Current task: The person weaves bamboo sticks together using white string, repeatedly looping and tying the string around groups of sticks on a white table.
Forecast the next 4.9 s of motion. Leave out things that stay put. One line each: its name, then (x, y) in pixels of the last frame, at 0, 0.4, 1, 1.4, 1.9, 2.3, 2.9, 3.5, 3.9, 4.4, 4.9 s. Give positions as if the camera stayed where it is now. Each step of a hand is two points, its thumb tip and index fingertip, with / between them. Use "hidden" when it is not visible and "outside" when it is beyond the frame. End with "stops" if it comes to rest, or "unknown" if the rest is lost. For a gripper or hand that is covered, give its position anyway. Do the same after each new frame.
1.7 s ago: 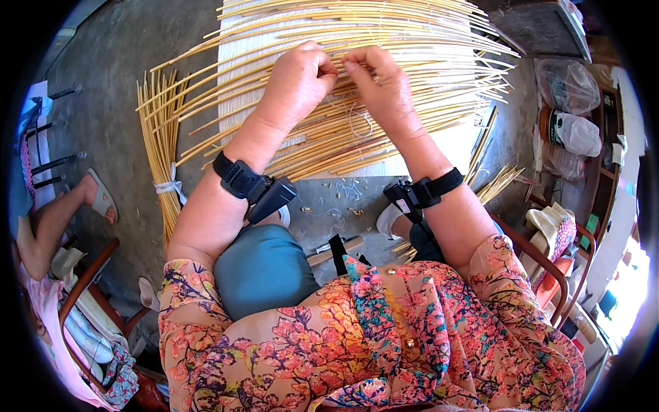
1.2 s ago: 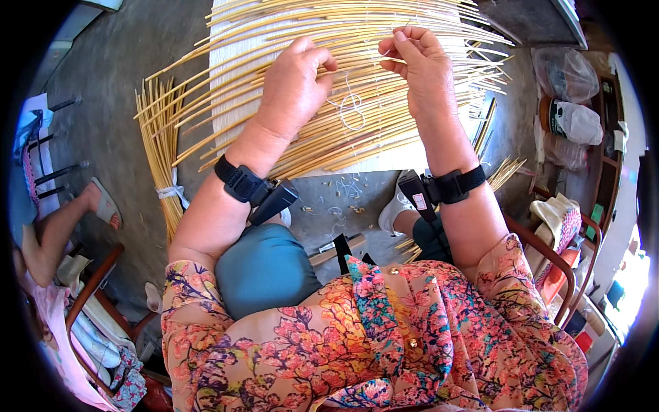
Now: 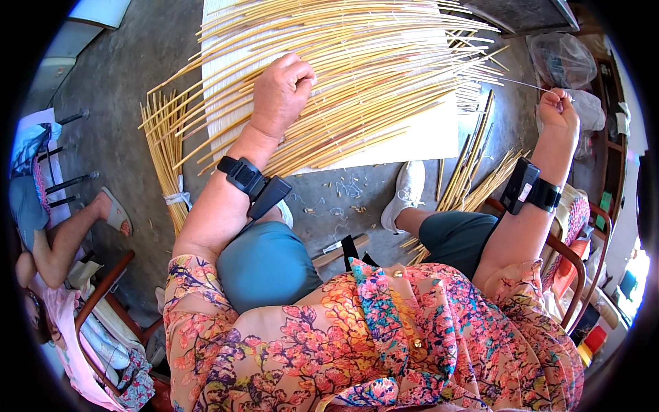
white string: (453, 73) (500, 76) (494, 127) (366, 115) (371, 134) (370, 136) (369, 135) (345, 90) (344, 88) (343, 89) (345, 83)
left hand: (311, 76)/(310, 77) (314, 77)/(313, 78) (312, 79)/(311, 77) (313, 72)/(311, 70) (315, 72)/(312, 70) (317, 72)/(315, 72) (328, 71)/(322, 67) (328, 70)/(323, 75) (328, 70)/(320, 76) (328, 71)/(319, 76) (332, 73)/(329, 72)
right hand: (563, 92)/(560, 91) (628, 115)/(629, 120) unknown

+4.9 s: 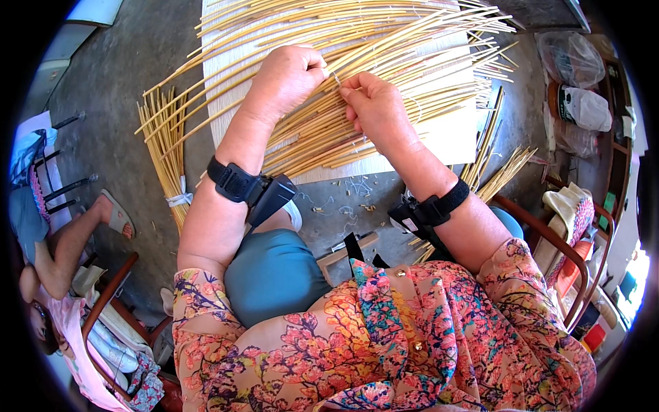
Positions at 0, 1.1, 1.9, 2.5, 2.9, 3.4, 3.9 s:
white string: (339, 82) (345, 80) (346, 78) (348, 77) (350, 75) (361, 95) (361, 94)
mat of tied bamboo sticks: (338, 84) (344, 80) (345, 79) (346, 79) (347, 78) (348, 77) (349, 71)
left hand: (325, 72)/(322, 72) (332, 71)/(327, 69) (332, 69)/(327, 70) (334, 70)/(328, 69) (335, 70)/(332, 68) (340, 70)/(338, 68) (344, 72)/(337, 73)
right hand: (342, 88)/(341, 95) (349, 84)/(349, 90) (349, 85)/(348, 89) (351, 83)/(349, 88) (352, 83)/(351, 87) (356, 69)/(355, 76) (353, 55)/(354, 48)

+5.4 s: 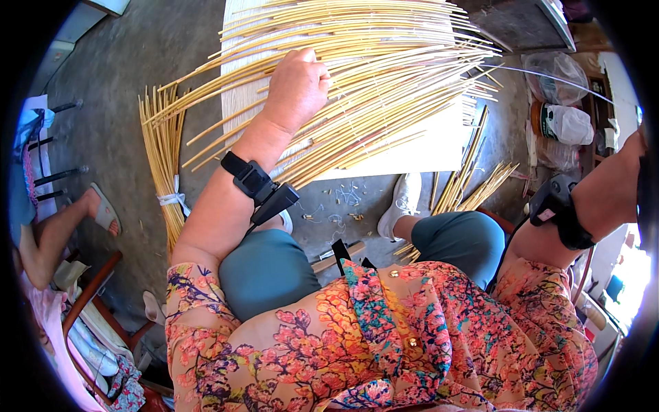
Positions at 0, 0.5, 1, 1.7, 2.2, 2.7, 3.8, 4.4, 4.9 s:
white string: hidden hidden (468, 164) (355, 124) (352, 125) (354, 123) (347, 106) (423, 63) (485, 75)
left hand: (326, 80)/(325, 79) (321, 80)/(322, 82) (331, 77)/(323, 82) (322, 68)/(319, 66) (325, 71)/(320, 68) (328, 88)/(323, 90) (331, 77)/(331, 77) (326, 78)/(326, 76) (324, 78)/(324, 76)

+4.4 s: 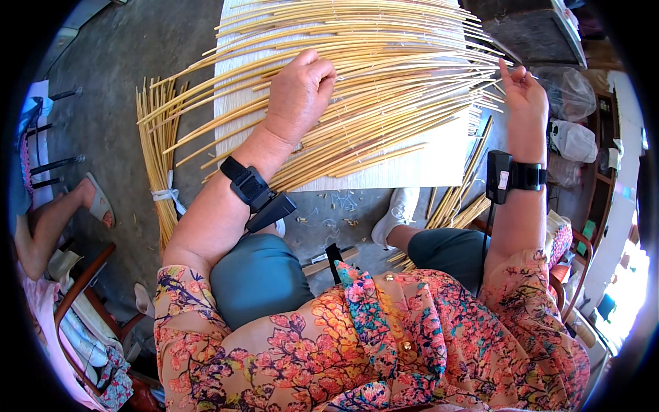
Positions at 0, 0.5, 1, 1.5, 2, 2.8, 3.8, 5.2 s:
white string: (427, 68) (489, 83) (491, 103) (500, 104) (494, 148) (377, 124) (353, 100) (347, 92)
left hand: (330, 78)/(330, 76) (328, 78)/(328, 77) (331, 77)/(327, 79) (327, 79)/(327, 80) (330, 78)/(330, 82) (321, 76)/(320, 70) (326, 68)/(326, 60) (331, 69)/(325, 69)
right hand: (525, 73)/(521, 73) (615, 130)/(616, 125) (611, 130)/(609, 111) unknown

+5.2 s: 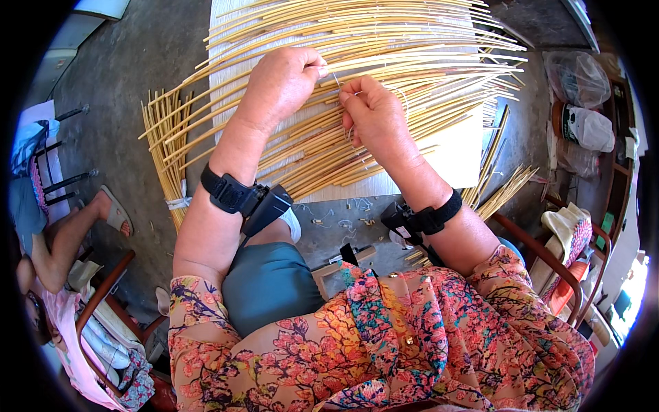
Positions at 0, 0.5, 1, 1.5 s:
left hand: (322, 69)/(317, 70) (324, 69)/(320, 68) (324, 70)/(322, 71) (331, 73)/(330, 72)

